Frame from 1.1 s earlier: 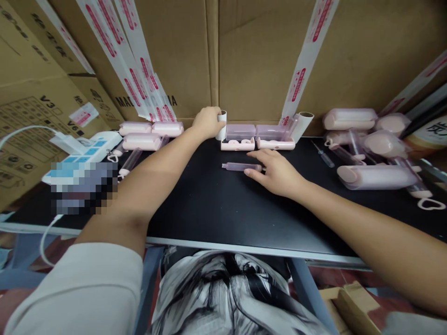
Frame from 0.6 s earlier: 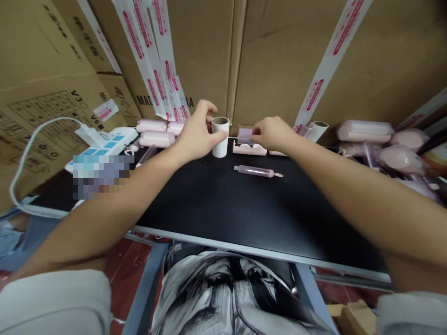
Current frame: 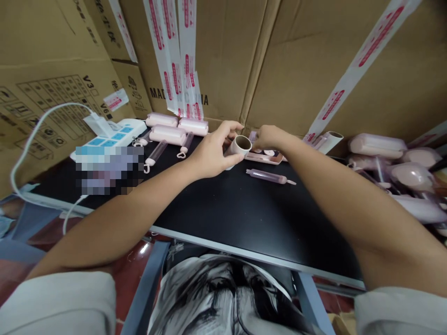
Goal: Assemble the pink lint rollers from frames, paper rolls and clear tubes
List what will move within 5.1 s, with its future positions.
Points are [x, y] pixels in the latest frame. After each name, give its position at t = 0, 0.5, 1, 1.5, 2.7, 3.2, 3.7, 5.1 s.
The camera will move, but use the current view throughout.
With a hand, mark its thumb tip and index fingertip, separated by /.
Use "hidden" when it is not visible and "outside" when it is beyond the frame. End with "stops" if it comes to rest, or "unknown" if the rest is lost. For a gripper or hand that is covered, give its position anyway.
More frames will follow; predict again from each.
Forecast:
white paper roll: [237, 151] [240, 157] [240, 155] [234, 154] [229, 136] [234, 140] [252, 146] [286, 183]
pink roller frame: [264, 158] [264, 158] [264, 158] [264, 158] hidden hidden hidden [270, 150]
round pink end cap: [262, 151] [251, 150] [250, 153] hidden hidden hidden hidden hidden
round pink end cap: [270, 150] [270, 150] [270, 150] [270, 150] [244, 145] [244, 146] hidden hidden
left hand: [240, 158]/[242, 130] [244, 168]/[250, 141] [248, 165]/[255, 144] [243, 149]/[243, 134] [221, 121]/[221, 128] [225, 127]/[227, 136] [241, 133]/[241, 135] [273, 153]/[263, 156]
right hand: [253, 149]/[258, 145] [248, 159]/[256, 155] [252, 154]/[252, 153] [272, 148]/[267, 149] [245, 156]/[244, 152] [244, 157]/[241, 146] unknown

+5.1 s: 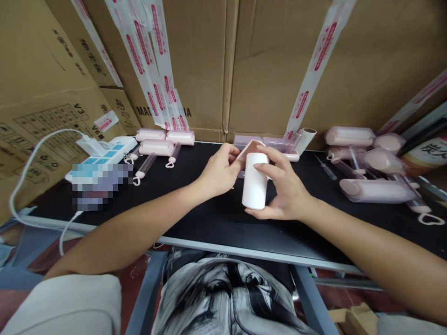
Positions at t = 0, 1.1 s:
white paper roll: [255, 181] [281, 173]
pink roller frame: [246, 153] [264, 166]
left hand: [247, 155]/[240, 158] [262, 172]/[267, 148]
right hand: [245, 211]/[254, 168] [260, 209]/[291, 159]

